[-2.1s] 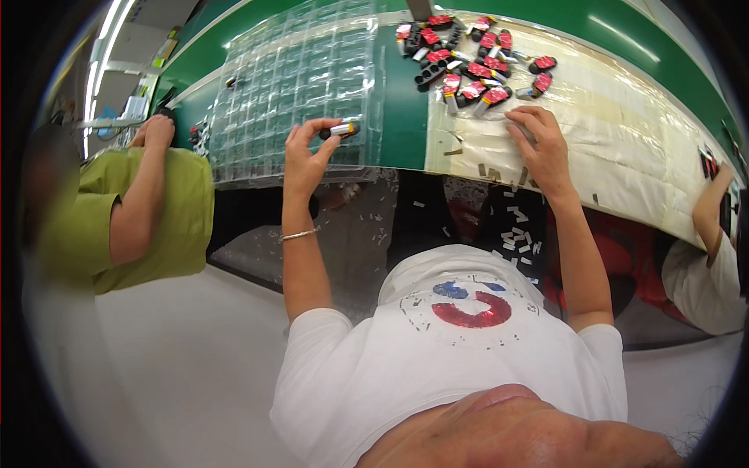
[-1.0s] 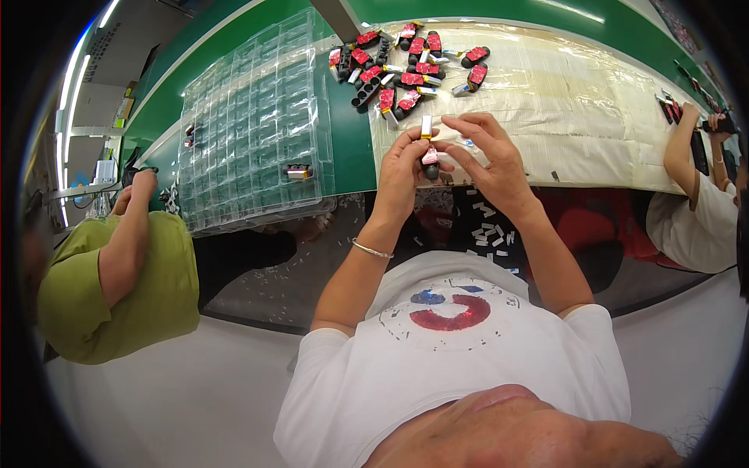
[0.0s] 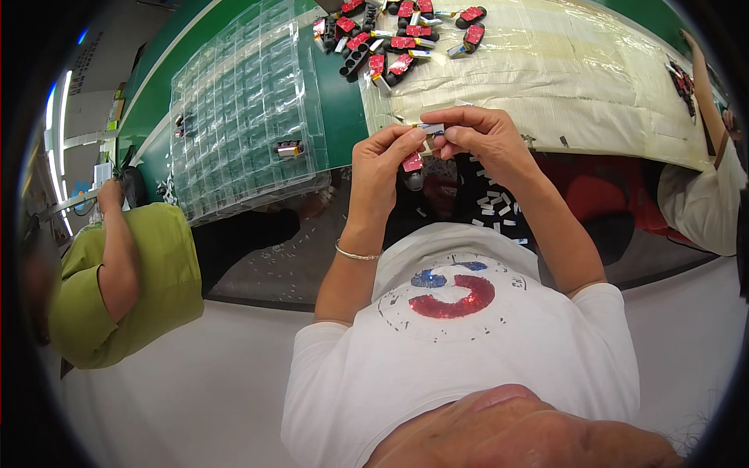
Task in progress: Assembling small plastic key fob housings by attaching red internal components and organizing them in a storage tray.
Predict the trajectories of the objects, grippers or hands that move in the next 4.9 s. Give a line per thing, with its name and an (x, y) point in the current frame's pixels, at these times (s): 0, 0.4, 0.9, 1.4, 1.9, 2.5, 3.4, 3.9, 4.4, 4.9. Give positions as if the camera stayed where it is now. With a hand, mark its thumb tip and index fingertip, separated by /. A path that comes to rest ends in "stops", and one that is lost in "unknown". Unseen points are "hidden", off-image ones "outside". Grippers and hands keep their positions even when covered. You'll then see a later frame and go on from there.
black key fob housing with red board and battery: (413, 165) (422, 159) (412, 166) (420, 162) (421, 130) (413, 139) (425, 141) (310, 167) (289, 169) hidden
black key fob housing with red board and battery: (473, 37) (473, 37) (473, 37) (473, 37) (473, 37) (473, 37) (473, 37) (473, 37) (472, 38) (445, 95)
left hand: (418, 133)/(424, 135) (427, 130)/(427, 135) (423, 132)/(431, 141) (424, 130)/(440, 130) (423, 144)/(416, 113) (425, 153)/(411, 124) (421, 157)/(412, 138) (323, 175)/(308, 155) (284, 178)/(283, 163) (328, 151)/(323, 129)
right hand: (449, 131)/(427, 119) (449, 126)/(431, 116) (463, 112)/(455, 104) (447, 140)/(441, 119) (444, 140)/(432, 112) (442, 146)/(435, 129) (438, 154)/(431, 130) (426, 155)/(410, 128) (462, 64)/(460, 46) (465, 95)/(463, 82)

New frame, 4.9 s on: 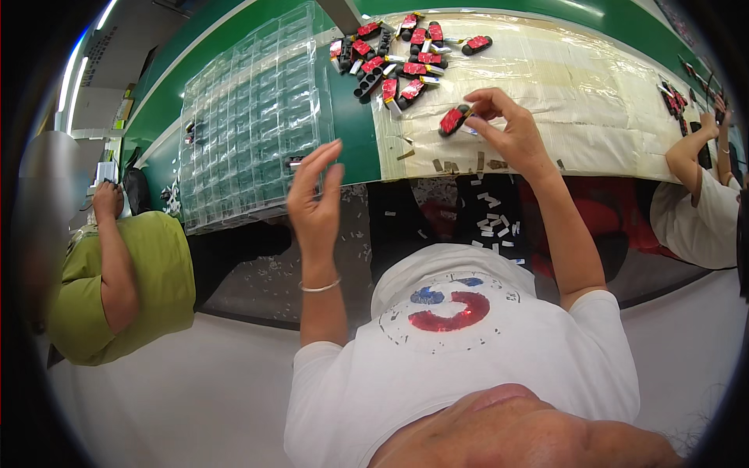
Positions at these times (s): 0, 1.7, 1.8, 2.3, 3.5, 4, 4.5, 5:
black key fob housing with red board and battery: (454, 119) (429, 177) (427, 176) (413, 168) (437, 157) (420, 160) (422, 165) (437, 159)
left hand: (342, 166)/(339, 145) (425, 158)/(430, 161) (423, 156)/(430, 157) (428, 154)/(432, 158) (441, 175)/(429, 145) (425, 172)/(416, 146) (429, 176)/(423, 151) (435, 172)/(424, 155)
right hand: (471, 121)/(470, 108) (453, 160)/(433, 151) (453, 160)/(432, 150) (448, 156)/(433, 147) (457, 155)/(447, 131) (442, 164)/(435, 147) (441, 172)/(434, 155) (450, 170)/(444, 144)

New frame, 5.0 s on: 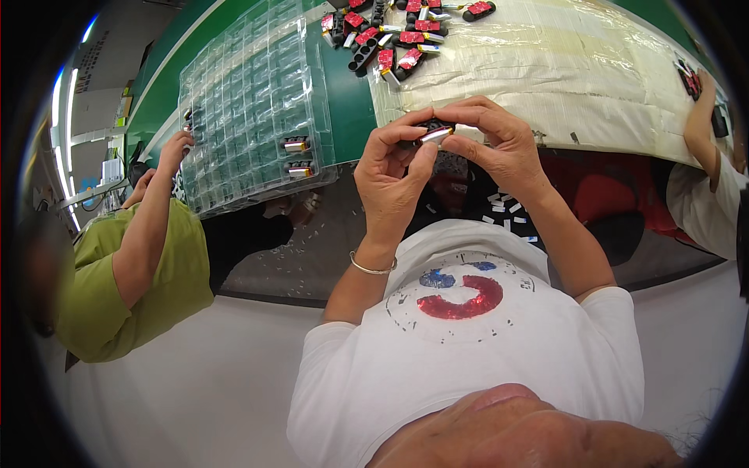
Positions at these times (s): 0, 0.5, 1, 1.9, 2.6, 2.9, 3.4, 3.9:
black key fob housing with red board and battery: (431, 133) (417, 141) (280, 127) (284, 125) (292, 120) stops
black key fob housing with red board and battery: (408, 60) (408, 60) (408, 60) (420, 79) (409, 145) (409, 154) (404, 151) (406, 157)
left hand: (433, 146)/(419, 129) (426, 155)/(421, 130) (283, 133)/(278, 121) (299, 118)/(301, 109) (411, 126)/(419, 120) (411, 124)/(418, 120) (411, 126)/(415, 126) (416, 133)/(424, 139)
right hand: (449, 145)/(441, 116) (437, 143)/(430, 112) (432, 96)/(423, 72) (449, 72)/(437, 60) (434, 124)/(420, 116) (441, 130)/(416, 119) (442, 129)/(420, 117) (439, 119)/(435, 118)

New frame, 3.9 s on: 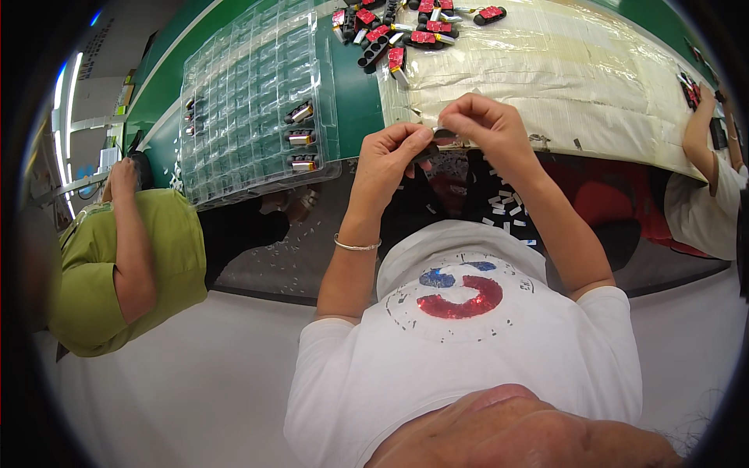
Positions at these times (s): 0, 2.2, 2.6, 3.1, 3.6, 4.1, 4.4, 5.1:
black key fob housing with red board and battery: (415, 154) (426, 138) (446, 132) (390, 109) (303, 92) stops
black key fob housing with red board and battery: hidden hidden hidden hidden (581, 48) (581, 48) (533, 32) (476, 32)
black key fob housing with red board and battery: hidden hidden hidden (605, 94) (605, 94) (605, 94) (543, 91) (496, 98)
black key fob housing with red board and battery: hidden hidden hidden hidden (575, 58) (575, 58) (525, 52) (438, 69)
black key fob housing with red board and battery: hidden hidden hidden hidden (529, 33) (529, 33) (506, 34) (439, 46)
left hand: (426, 131)/(433, 138) (437, 144)/(425, 126) (447, 149)/(440, 129) (393, 116)/(389, 98) (291, 93)/(292, 83) (295, 96)/(295, 81) (397, 111)/(391, 84) (488, 123)/(499, 97)
right hand: (450, 118)/(445, 117) (449, 144)/(433, 118) (459, 139)/(450, 117) (462, 107)/(453, 102) (500, 79)/(494, 73) (597, 60)/(602, 43) (520, 49)/(525, 30) (507, 68)/(506, 53)

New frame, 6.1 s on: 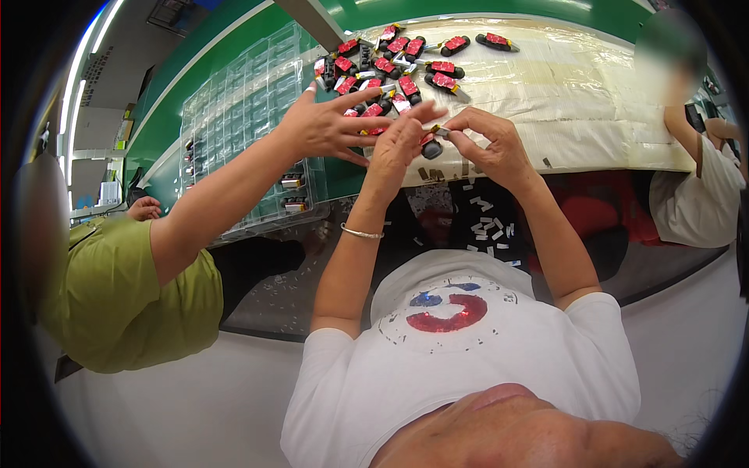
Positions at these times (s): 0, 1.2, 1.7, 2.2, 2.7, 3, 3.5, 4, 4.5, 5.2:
black key fob housing with red board and battery: (429, 143) (431, 172) (434, 180) (411, 178) (444, 177) (421, 168) (413, 173) (412, 174) (418, 179) (282, 116)
left hand: (423, 126)/(428, 105) (414, 167)/(418, 167) (415, 168)/(422, 172) (403, 168)/(416, 167) (440, 179)/(443, 161) (432, 181)/(424, 152) (430, 183)/(421, 156) (421, 183)/(415, 161) (426, 190)/(421, 170) (280, 116)/(279, 111)
right hand: (456, 135)/(451, 129) (437, 173)/(418, 163) (434, 170)/(432, 165) (453, 178)/(444, 167) (462, 157)/(449, 141) (446, 169)/(439, 151) (442, 176)/(429, 159) (432, 182)/(424, 159) (433, 180)/(423, 159) (339, 166)/(335, 148)

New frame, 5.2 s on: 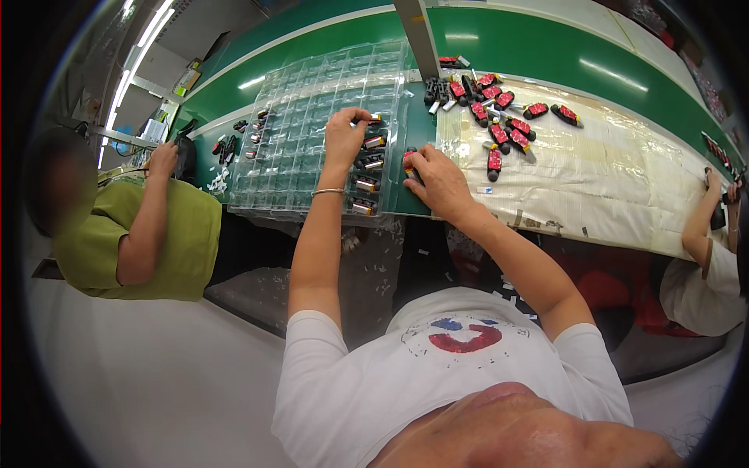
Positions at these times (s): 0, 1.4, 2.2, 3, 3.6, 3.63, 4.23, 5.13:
black key fob housing with red board and battery: (411, 163) (472, 225) (473, 222) (465, 233) (474, 224) (474, 224) (488, 224) (468, 214)
left hand: (365, 119)/(366, 114) (474, 218)/(475, 226) (467, 215)/(467, 215) (464, 219)/(469, 229) (475, 219)/(482, 226) (474, 213)/(481, 219) (478, 228)/(485, 216) (473, 228)/(474, 205)
right hand: (409, 182)/(411, 165) (485, 219)/(471, 210) (486, 220)/(471, 207) (488, 225)/(487, 221) (503, 218)/(499, 213) (503, 221)/(500, 213) (501, 209)/(494, 193) (486, 224)/(481, 207)

